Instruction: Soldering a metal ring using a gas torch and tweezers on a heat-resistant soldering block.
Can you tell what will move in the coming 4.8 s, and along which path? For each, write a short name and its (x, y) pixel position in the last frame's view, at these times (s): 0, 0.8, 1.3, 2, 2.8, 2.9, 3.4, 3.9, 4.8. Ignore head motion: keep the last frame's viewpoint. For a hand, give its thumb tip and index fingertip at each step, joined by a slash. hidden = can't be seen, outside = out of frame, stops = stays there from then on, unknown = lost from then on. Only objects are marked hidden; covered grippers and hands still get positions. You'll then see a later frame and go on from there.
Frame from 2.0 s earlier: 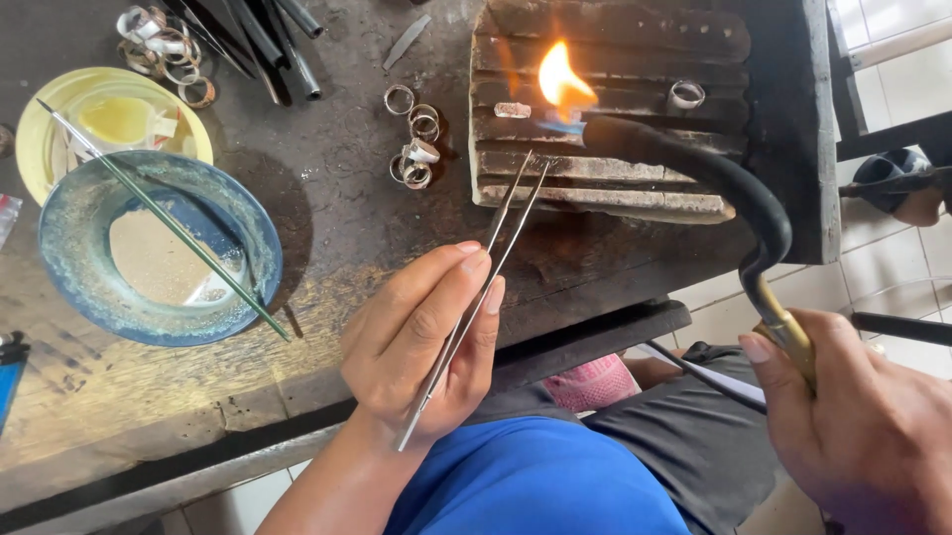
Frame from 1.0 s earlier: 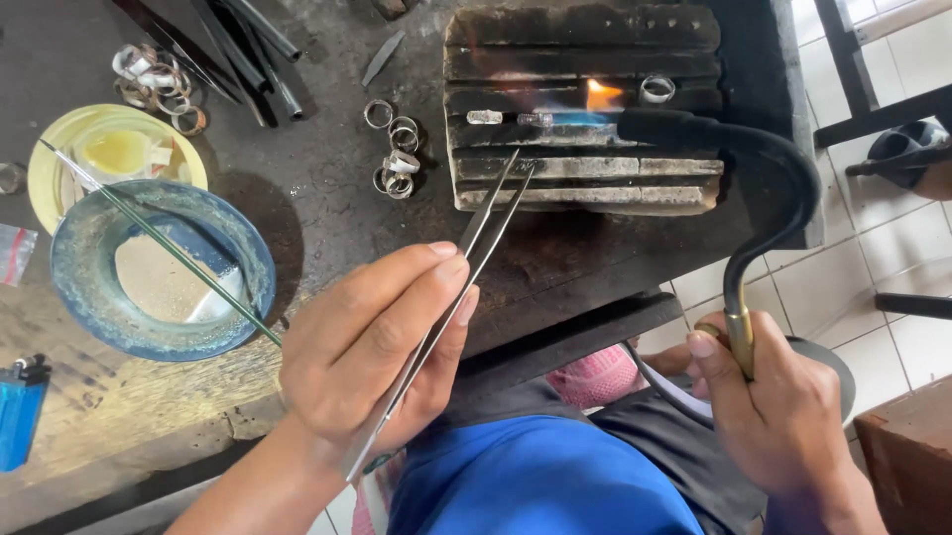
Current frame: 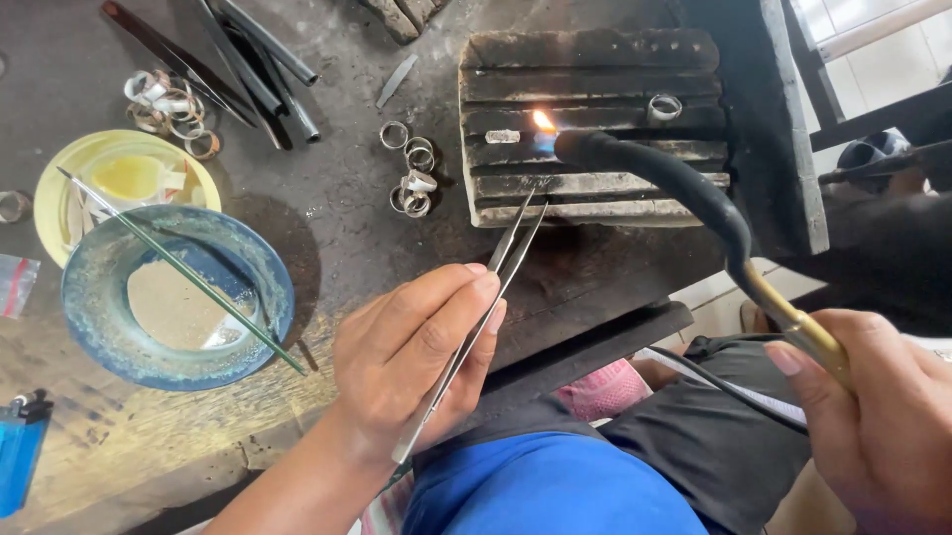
steel tweezers: (470, 327) (492, 333) (501, 336) (480, 327) (477, 334) (478, 334) (482, 326) (476, 317) (477, 315)
gas torch with curved black neck and brass handle: (736, 238) (782, 215) (805, 201) (833, 206) (719, 217) (725, 217) (791, 210) (821, 223) (813, 234)
left hand: (493, 310)/(494, 287) (513, 314)/(513, 295) (525, 315)/(520, 297) (501, 306)/(500, 284) (500, 321)/(500, 292) (502, 321)/(498, 292) (503, 307)/(500, 284) (500, 304)/(482, 289) (492, 311)/(485, 289)
right hand: (782, 352)/(805, 329) (740, 331)/(746, 334) (732, 336)/(733, 345) (759, 342)/(761, 343) (770, 338)/(804, 312) (762, 352)/(800, 339) (739, 349)/(743, 364) (736, 350)/(739, 362) (776, 364)/(802, 349)

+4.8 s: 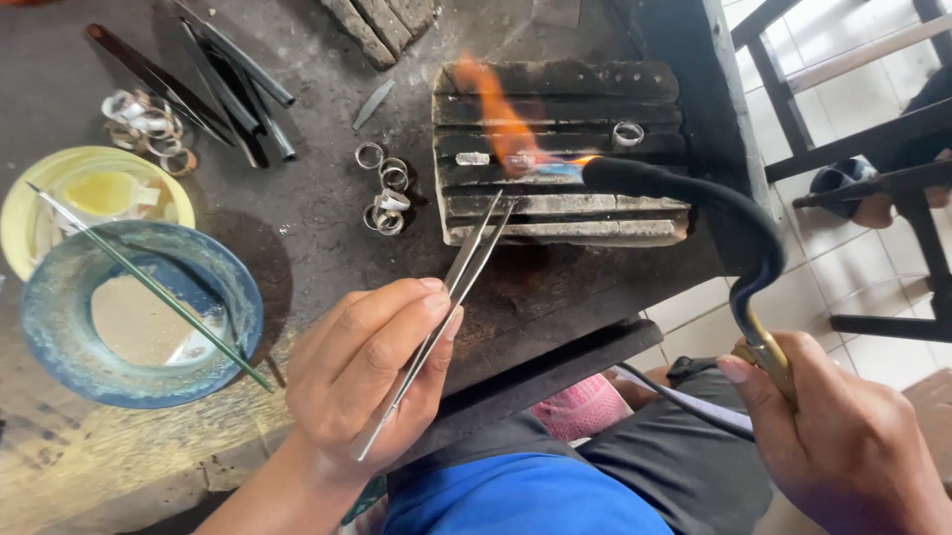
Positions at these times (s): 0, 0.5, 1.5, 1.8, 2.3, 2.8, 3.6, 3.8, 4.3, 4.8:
steel tweezers: (436, 327) (431, 328) (451, 312) (450, 310) (442, 311) (440, 315) (428, 320) (431, 320) (436, 323) (435, 330)
gas torch with curved black neck and brass handle: (769, 253) (671, 260) (766, 232) (753, 227) (769, 244) (731, 248) (760, 229) (765, 239) (757, 245) (761, 237)
left hand: (450, 323)/(443, 301) (447, 320)/(437, 304) (467, 307)/(455, 293) (469, 305)/(456, 290) (457, 308)/(446, 287) (458, 303)/(448, 287) (446, 307)/(431, 296) (449, 312)/(433, 296) (455, 316)/(439, 300) (454, 324)/(438, 312)
right hand: (739, 378)/(763, 364) (746, 351)/(764, 326) (704, 350)/(708, 360) (703, 347)/(707, 362) (763, 347)/(774, 330) (761, 342)/(783, 325) (755, 358)/(769, 358) (732, 378)/(746, 375) (704, 382)/(709, 373) (699, 374)/(699, 380)

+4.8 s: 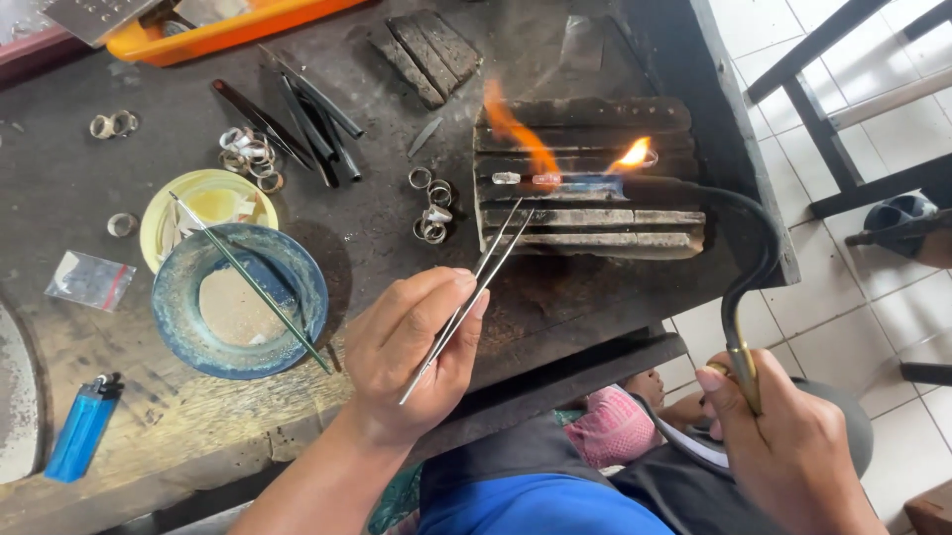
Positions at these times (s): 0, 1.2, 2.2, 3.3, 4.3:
steel tweezers: (466, 303) (471, 294) (449, 310) (432, 317) (443, 333)
gas torch with curved black neck and brass handle: (771, 250) (815, 236) (770, 256) hidden (785, 223)
left hand: (481, 299)/(468, 288) (488, 289)/(473, 279) (460, 304)/(459, 290) (444, 302)/(439, 296) (454, 326)/(433, 319)
right hand: (715, 379)/(716, 386) (728, 366)/(731, 371) (810, 368)/(837, 353) unknown

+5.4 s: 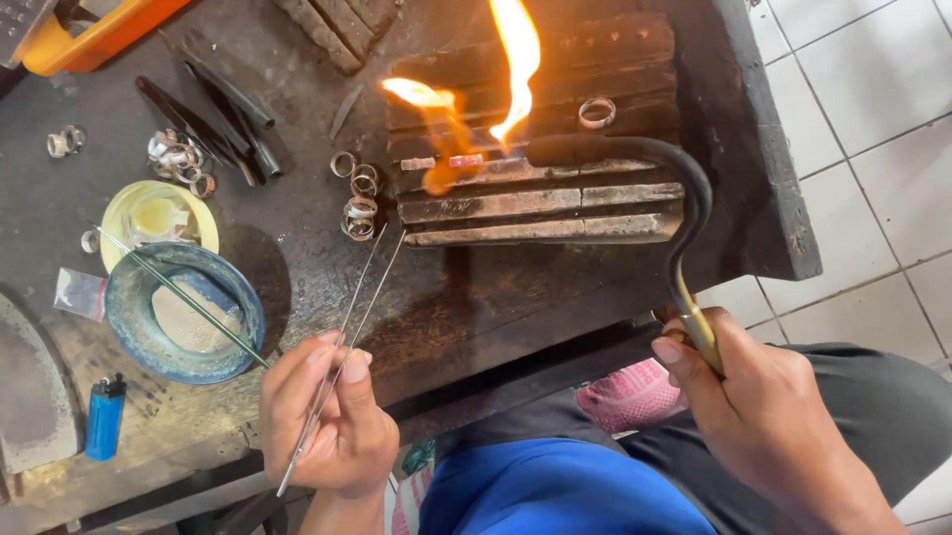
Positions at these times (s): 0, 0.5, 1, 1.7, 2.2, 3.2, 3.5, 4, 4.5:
steel tweezers: (339, 361) (354, 361) (410, 316) (409, 307) (385, 303) (396, 335) (395, 332) (375, 361) (387, 355)
gas torch with curved black neck and brass handle: (698, 201) (920, 183) (825, 195) (796, 204) (776, 205) (759, 225) (755, 234) (807, 233) (764, 247)
silver ring: (466, 160) (466, 160) (466, 156) (463, 158) (457, 161) (464, 198) (459, 200) (446, 210) (446, 210)
left hand: (347, 361)/(321, 354) (370, 359)/(343, 354) (413, 305)/(415, 308) (410, 297)/(415, 298) (387, 287)/(388, 293) (407, 328)/(395, 330) (410, 324)/(393, 327) (391, 361)/(368, 356) (405, 348)/(382, 348)
right hand: (674, 350)/(679, 343) (721, 348)/(721, 357) (698, 355)/(704, 359) (689, 355)/(690, 358) (680, 356)/(686, 350) (678, 370)/(682, 367) (673, 373)/(677, 368) (684, 378)/(689, 377) (669, 392)/(678, 385)

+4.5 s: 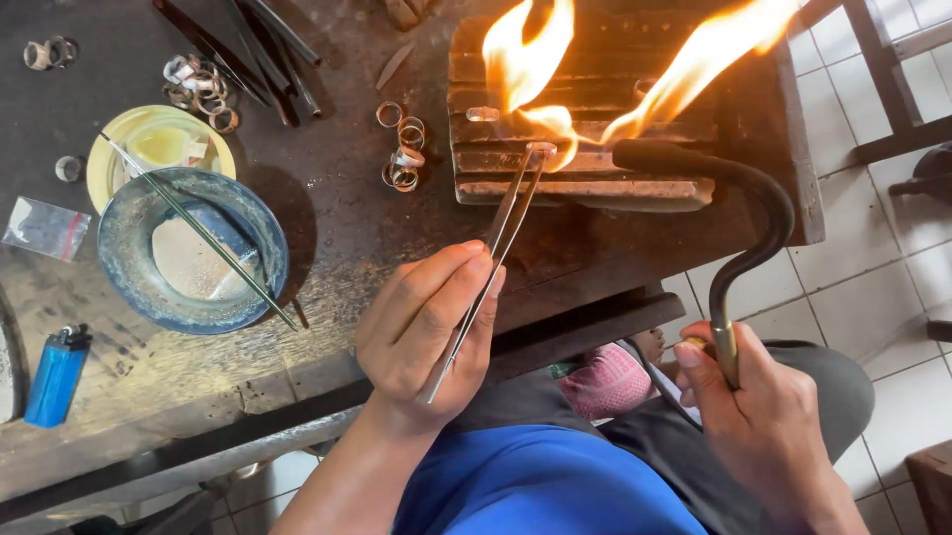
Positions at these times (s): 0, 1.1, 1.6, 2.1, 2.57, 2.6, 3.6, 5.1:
steel tweezers: (483, 275) (482, 258) (477, 273) (496, 250) (502, 277) (503, 278) (538, 295) (457, 297)
gas torch with curved black neck and brass handle: (779, 220) (764, 205) (762, 220) (820, 198) (819, 203) (819, 203) (751, 230) (799, 235)
silver ring: (541, 149) (541, 149) (541, 149) (549, 139) (541, 165) (541, 166) (543, 174) (535, 174)
left hand: (497, 271)/(486, 263) (496, 257)/(482, 244) (489, 277)/(473, 265) (506, 244)/(504, 235) (510, 272)/(512, 271) (512, 274)/(514, 273) (540, 279)/(547, 279) (470, 309)/(453, 300)
right hand: (692, 349)/(693, 347) (684, 335)/(687, 334) (685, 344)/(689, 342) (705, 330)/(703, 335) (705, 334)/(704, 341) (705, 335)/(704, 341) (685, 352)/(689, 350) (693, 354)/(696, 356)

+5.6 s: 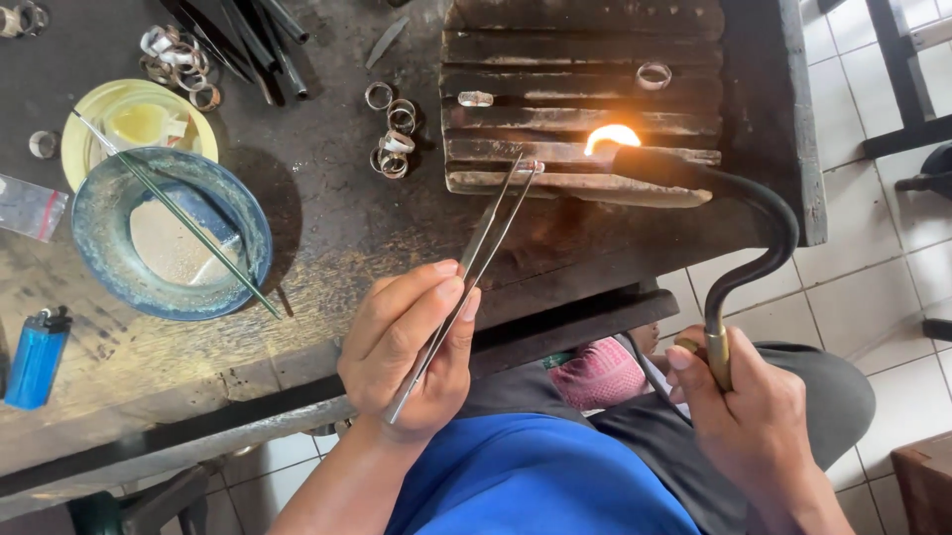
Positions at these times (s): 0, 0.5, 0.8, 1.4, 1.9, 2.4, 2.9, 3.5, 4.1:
steel tweezers: (460, 290) (462, 286) (467, 287) (469, 306) (486, 308) stops
gas torch with curved black neck and brass handle: (785, 235) (750, 249) (760, 247) (798, 233) (767, 244) (755, 250) (764, 250) (768, 243) (784, 239)
left hand: (471, 299)/(457, 289) (469, 300)/(455, 290) (474, 300)/(460, 290) (478, 315)/(461, 306) (492, 316)/(488, 312) stops
right hand: (681, 353)/(686, 355) (670, 360)/(679, 359) (674, 357)/(682, 352) (685, 354)/(690, 353) (669, 363)/(669, 355) (667, 366)/(666, 356) (667, 367)/(667, 365) (667, 363)/(665, 364) (669, 359)/(667, 363)

